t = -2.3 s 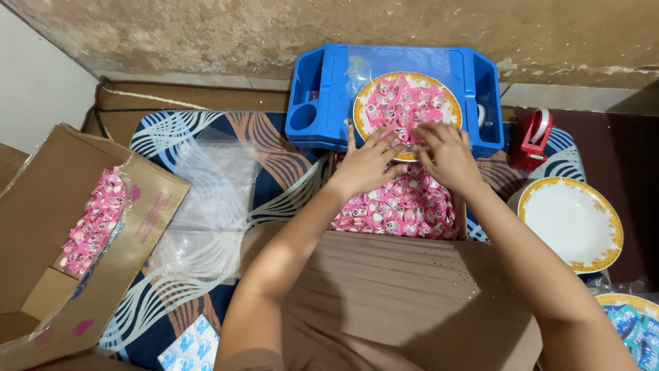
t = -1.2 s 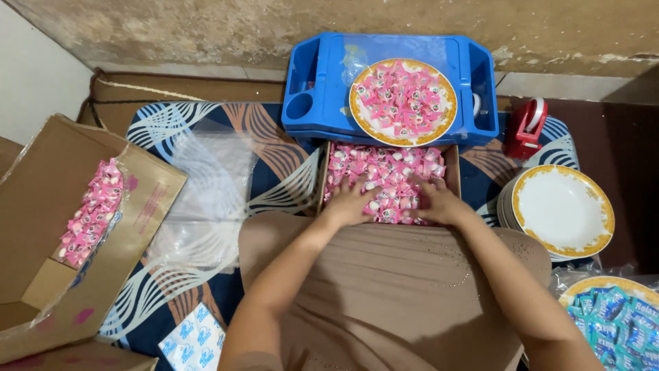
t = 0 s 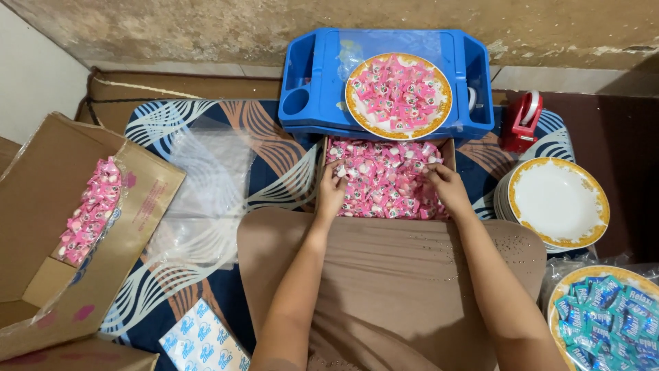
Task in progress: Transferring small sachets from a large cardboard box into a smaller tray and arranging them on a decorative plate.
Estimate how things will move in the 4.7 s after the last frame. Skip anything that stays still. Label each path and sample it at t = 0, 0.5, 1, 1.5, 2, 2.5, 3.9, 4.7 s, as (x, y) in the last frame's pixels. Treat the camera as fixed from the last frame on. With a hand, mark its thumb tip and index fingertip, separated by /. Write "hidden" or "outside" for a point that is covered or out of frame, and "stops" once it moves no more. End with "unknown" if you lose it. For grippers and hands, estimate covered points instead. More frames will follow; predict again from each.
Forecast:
pink candy sachet: (340, 171) (341, 127) (372, 101) hidden hidden hidden hidden hidden
pink candy sachet: (426, 170) (425, 171) (422, 170) (422, 172) (428, 146) (419, 91) hidden hidden
left hand: (346, 179)/(342, 159) (344, 128)/(337, 115) (374, 105)/(377, 98) (389, 141)/(383, 123) (355, 188)/(353, 178) (355, 189)/(355, 176) (350, 189)/(354, 173) (348, 186)/(352, 175)
right hand: (424, 172)/(423, 168) (425, 172)/(422, 169) (420, 174)/(418, 170) (421, 175)/(417, 172) (431, 151)/(429, 151) (426, 111)/(421, 91) (439, 112)/(445, 97) (412, 204)/(410, 182)

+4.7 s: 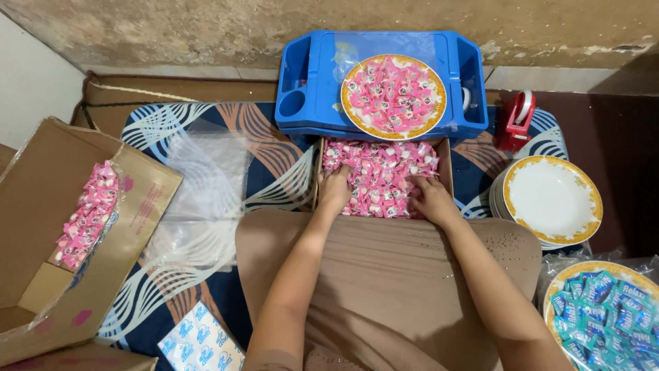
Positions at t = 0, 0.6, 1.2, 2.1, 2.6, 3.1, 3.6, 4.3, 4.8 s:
pink candy sachet: (345, 171) (332, 139) (376, 104) hidden hidden hidden hidden hidden hidden
pink candy sachet: hidden (416, 181) (412, 181) (411, 173) (431, 129) (429, 96) hidden hidden hidden
pink candy sachet: hidden hidden hidden hidden hidden (332, 183) (348, 135) (377, 110) (384, 113)
left hand: (348, 185)/(351, 175) (334, 153)/(331, 138) (374, 117)/(381, 108) (350, 201)/(353, 182) (352, 199)/(353, 193) (343, 184)/(342, 178) (353, 136)/(350, 130) (380, 112)/(380, 105) (387, 117)/(386, 107)
right hand: (411, 203)/(410, 181) (416, 195)/(412, 183) (414, 197)/(411, 184) (426, 180)/(414, 165) (425, 123)/(425, 127) (433, 108)/(425, 93) (419, 136)/(415, 123) (411, 136)/(412, 117) (416, 109)/(412, 100)

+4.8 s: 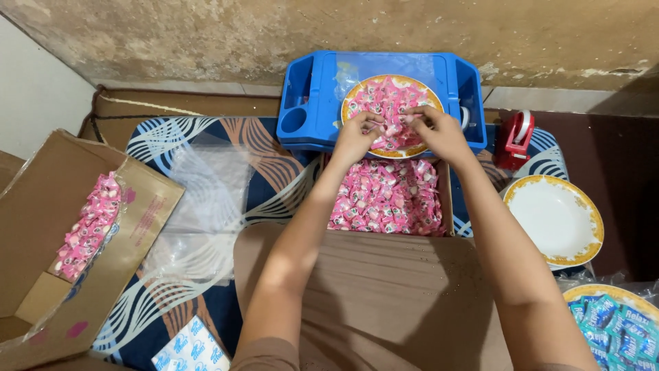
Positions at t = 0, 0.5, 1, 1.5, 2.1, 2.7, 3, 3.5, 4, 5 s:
pink candy sachet: hidden hidden hidden hidden (420, 187) (417, 187) (413, 194) (428, 140) (418, 136) (407, 135)
pink candy sachet: hidden hidden hidden hidden hidden hidden hidden (347, 194) (351, 196) (353, 151)
left hand: (382, 131)/(382, 121) (388, 127)/(396, 124) (396, 126)/(400, 113) (366, 214)/(359, 191) (356, 187)/(357, 180) (354, 201)/(354, 197) (355, 207)/(354, 204) (347, 201)/(348, 199) (354, 202)/(350, 202) (346, 158)/(349, 150)
right hand: (410, 123)/(407, 115) (430, 132)/(429, 119) (438, 143)/(447, 133) (383, 224)/(382, 193) (413, 199)/(416, 179) (417, 192)/(414, 183) (420, 186)/(414, 180) (430, 148)/(432, 130) (420, 141)/(425, 133) (411, 140)/(410, 132)

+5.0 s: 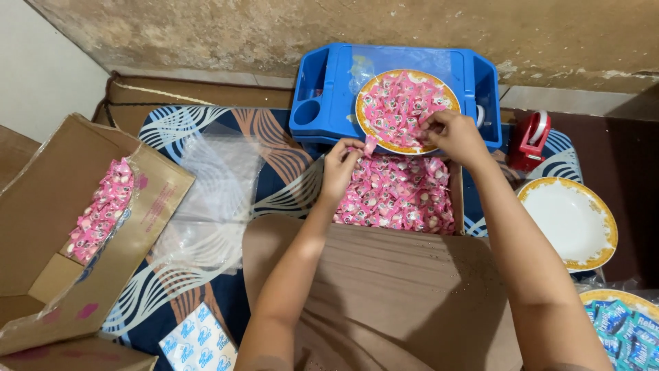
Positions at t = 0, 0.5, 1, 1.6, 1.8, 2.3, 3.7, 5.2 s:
pink candy sachet: (368, 146) (383, 137) (385, 119) hidden hidden hidden hidden hidden
pink candy sachet: hidden hidden hidden hidden hidden hidden (352, 184) (370, 107)
left hand: (361, 153)/(364, 145) (382, 140)/(386, 133) (393, 134)/(393, 111) (381, 121)/(381, 102) (360, 135)/(355, 122) (359, 221)/(366, 203) (355, 189)/(353, 175) (374, 119)/(369, 99)
right hand: (427, 137)/(427, 130) (432, 139)/(427, 132) (431, 125)/(431, 114) (445, 147)/(451, 145) (443, 179)/(442, 174) (413, 228)/(403, 202) (430, 187)/(430, 178) (431, 182)/(425, 178)

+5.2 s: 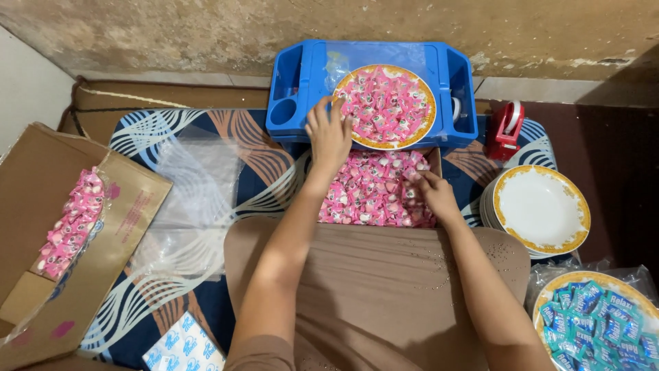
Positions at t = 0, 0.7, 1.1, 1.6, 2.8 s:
pink candy sachet: (412, 175) (424, 166) (423, 107) (426, 98) hidden
pink candy sachet: hidden hidden hidden (339, 189) (373, 94)
left hand: (351, 117)/(345, 98) (347, 203)/(348, 187) (343, 200)/(346, 191) (338, 197)/(347, 186) (367, 104)/(377, 101)
right hand: (412, 179)/(405, 175) (425, 167)/(424, 160) (431, 116)/(424, 104) (432, 106)/(429, 92) (424, 185)/(422, 178)

